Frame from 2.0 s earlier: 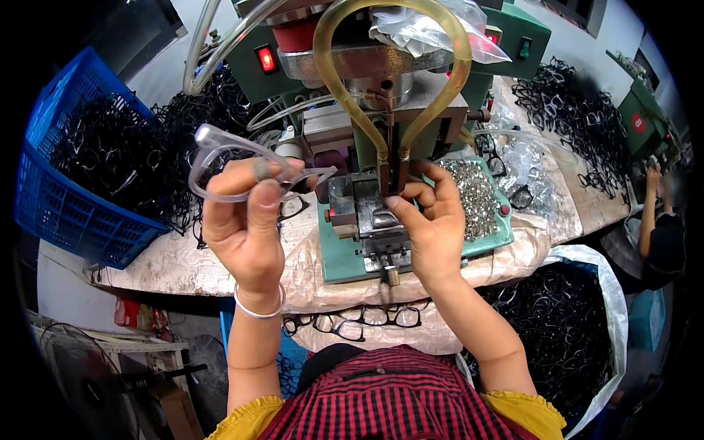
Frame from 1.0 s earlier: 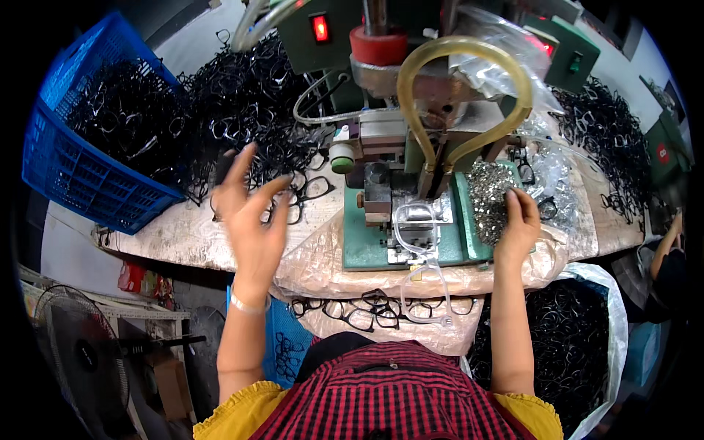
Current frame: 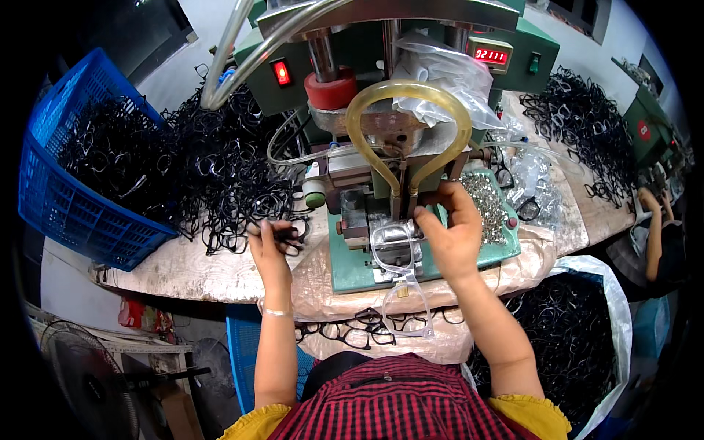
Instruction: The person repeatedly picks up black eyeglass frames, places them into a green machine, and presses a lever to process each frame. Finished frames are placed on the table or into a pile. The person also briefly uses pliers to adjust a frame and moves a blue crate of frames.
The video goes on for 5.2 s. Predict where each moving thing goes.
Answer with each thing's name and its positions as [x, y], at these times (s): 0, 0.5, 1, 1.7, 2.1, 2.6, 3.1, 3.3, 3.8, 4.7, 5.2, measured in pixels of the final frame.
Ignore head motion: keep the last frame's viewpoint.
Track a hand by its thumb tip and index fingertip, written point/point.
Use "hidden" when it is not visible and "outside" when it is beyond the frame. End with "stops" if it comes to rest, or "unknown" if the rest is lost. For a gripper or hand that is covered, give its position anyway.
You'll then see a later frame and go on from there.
black eyeglass frame: [279, 236] [267, 300] [399, 280] [401, 282] [401, 282] [401, 282] hidden hidden hidden hidden hidden
black eyeglass frame: hidden hidden hidden hidden hidden [284, 238] [377, 291] [404, 279] [397, 282] stops
black eyeglass frame: hidden hidden hidden hidden hidden hidden [279, 238] [279, 238] [279, 238] [267, 241] [264, 233]
left hand: [264, 226]/[274, 228] [257, 278]/[285, 290] [404, 262]/[416, 274] [270, 197]/[264, 193] [234, 207]/[235, 216] [275, 227]/[280, 225] [373, 304]/[372, 294] [401, 292]/[402, 285] [282, 289]/[276, 278] [256, 231]/[253, 233] [241, 234]/[237, 221]
right hand: [419, 211]/[428, 193] [404, 228]/[425, 181] [463, 223]/[466, 212] [483, 193]/[480, 189] [514, 256]/[515, 248] [413, 214]/[425, 193] [440, 221]/[442, 200] [474, 221]/[477, 213] [499, 215]/[496, 207] [458, 233]/[457, 221] [405, 217]/[422, 179]

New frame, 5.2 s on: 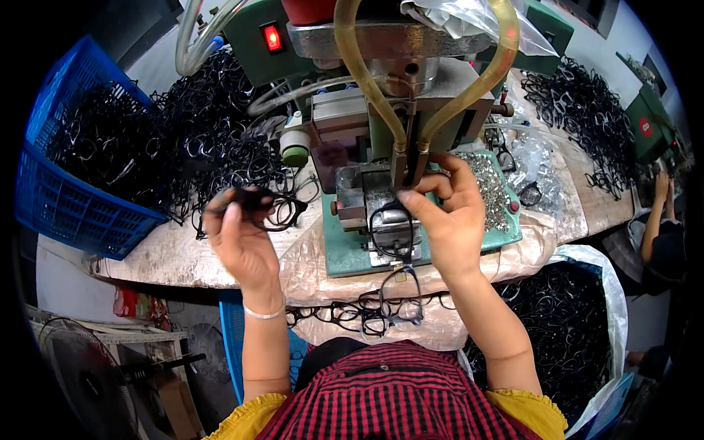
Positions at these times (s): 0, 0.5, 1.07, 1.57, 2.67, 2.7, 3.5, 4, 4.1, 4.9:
black eyeglass frame: [257, 209] [406, 263] [416, 262] [416, 262] hidden hidden hidden hidden hidden hidden
black eyeglass frame: hidden hidden hidden hidden [247, 195] [267, 216] [405, 263] stops
left hand: [233, 210]/[229, 196] [389, 280]/[398, 278] [295, 257]/[285, 232] [242, 172]/[238, 185] [298, 185]/[273, 197] [335, 211]/[301, 216] [355, 307]/[341, 289] [257, 196]/[236, 182] [249, 192]/[230, 168] [235, 217]/[238, 202]
right hand: [410, 195]/[428, 155] [479, 205]/[483, 195] [491, 195]/[492, 192] [489, 189]/[491, 185] [406, 207]/[433, 159] [410, 215]/[435, 162] [505, 200]/[504, 192] [487, 187]/[486, 180] [497, 197]/[497, 190] [419, 193]/[441, 156]

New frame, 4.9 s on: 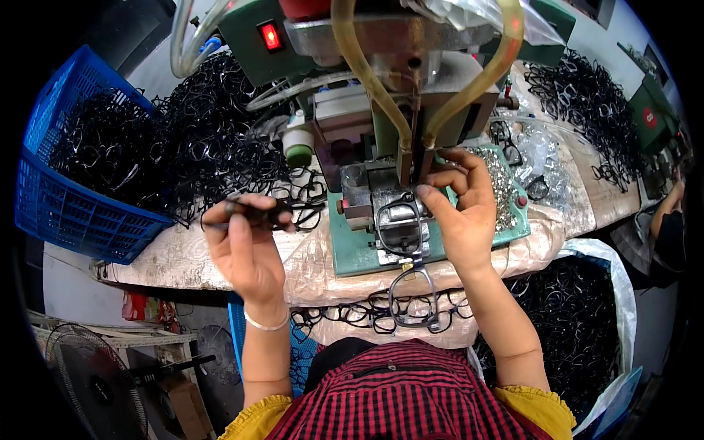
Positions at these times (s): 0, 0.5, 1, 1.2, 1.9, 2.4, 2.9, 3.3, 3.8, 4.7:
black eyeglass frame: [257, 216] [324, 254] [281, 159] [284, 159] [408, 263] [405, 264] [405, 264] [405, 264] [405, 264] hidden
black eyeglass frame: hidden hidden hidden hidden hidden hidden hidden [226, 208] [229, 252] [407, 264]
left hand: [236, 223]/[238, 208] [331, 254]/[323, 235] [270, 178]/[265, 159] [286, 178]/[273, 157] [400, 276]/[409, 268] [233, 252]/[225, 242] [251, 233]/[245, 225] [228, 216]/[225, 218] [227, 216]/[242, 194] [415, 241]/[430, 259]
right hand: [422, 190]/[444, 151] [400, 201]/[419, 157] [405, 196]/[435, 158] [403, 195]/[437, 158] [468, 202]/[470, 194] [517, 182]/[516, 174] [507, 211]/[508, 203] [457, 201]/[462, 185] [410, 194]/[433, 151] [467, 193]/[466, 183]

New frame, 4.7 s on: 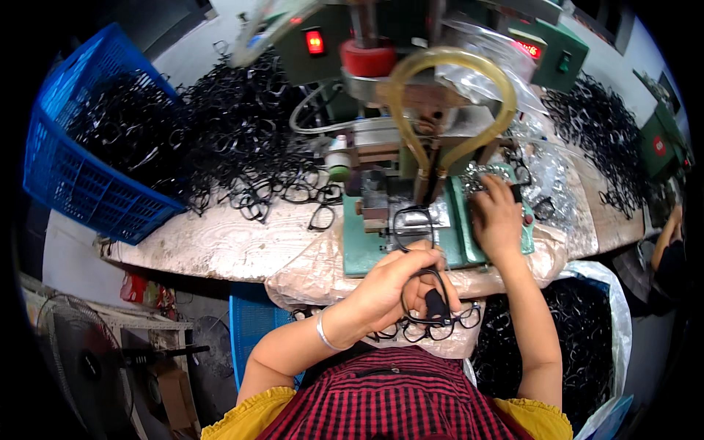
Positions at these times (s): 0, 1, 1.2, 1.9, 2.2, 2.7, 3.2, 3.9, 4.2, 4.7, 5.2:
black eyeglass frame: hidden hidden [274, 198] [391, 275] [425, 264] [424, 266] [424, 266] [424, 266] hidden hidden hidden
black eyeglass frame: hidden hidden hidden hidden hidden hidden hidden [278, 215] [303, 246] [423, 262] [424, 267]
left hand: [430, 246]/[442, 265] [293, 209]/[289, 212] [288, 184]/[287, 187] [393, 282]/[397, 271] [421, 279]/[428, 269] [285, 249]/[284, 242] [249, 184]/[245, 181] [266, 199]/[270, 191] [301, 214]/[332, 217] [426, 241]/[442, 258] [297, 234]/[292, 230]
right hand: [480, 209]/[480, 200] [532, 263]/[534, 255] [478, 220]/[478, 207] [443, 219]/[452, 179] [492, 213]/[495, 207] [521, 218]/[522, 213] [505, 205]/[508, 196] [441, 201]/[459, 176] [434, 215]/[457, 171] [482, 218]/[485, 210] [513, 209]/[513, 201]

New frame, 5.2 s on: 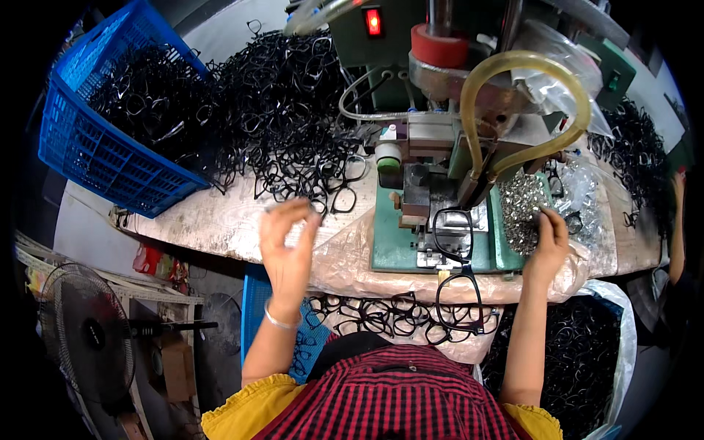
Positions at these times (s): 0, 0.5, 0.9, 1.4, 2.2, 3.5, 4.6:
black eyeglass frame: hidden hidden [302, 186] [338, 249] [457, 267] [457, 267] hidden
black eyeglass frame: hidden hidden hidden hidden hidden [321, 197] [457, 267]
left hand: [325, 221]/[321, 217] [337, 203]/[337, 196] [295, 183]/[293, 179] [366, 242]/[367, 239] [394, 301]/[398, 290] [321, 184]/[326, 185] [351, 280]/[350, 268]
right hand: [543, 217]/[544, 209] [552, 261]/[555, 254] [489, 211]/[499, 193] [472, 212]/[492, 174] [540, 216]/[542, 207] [478, 201]/[497, 181] [554, 226]/[554, 219]

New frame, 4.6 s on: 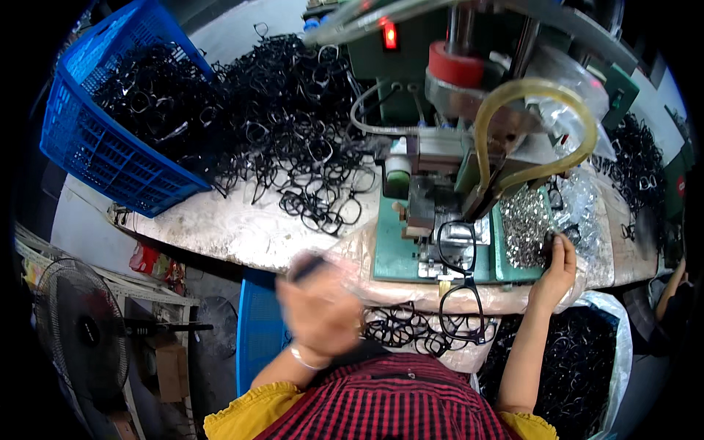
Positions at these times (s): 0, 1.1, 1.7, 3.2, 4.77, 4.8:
black eyeglass frame: hidden [322, 204] [346, 279] [450, 280] hidden hidden
left hand: [356, 288]/[356, 276] [332, 195]/[334, 198] [404, 287]/[402, 272] [251, 180]/[253, 181] [403, 323]/[426, 301] [377, 335]/[398, 310]
right hand: [554, 240]/[554, 232] [488, 214]/[499, 194] [480, 230]/[493, 192] [544, 265]/[548, 259] [539, 228]/[539, 221] [545, 233]/[545, 226]

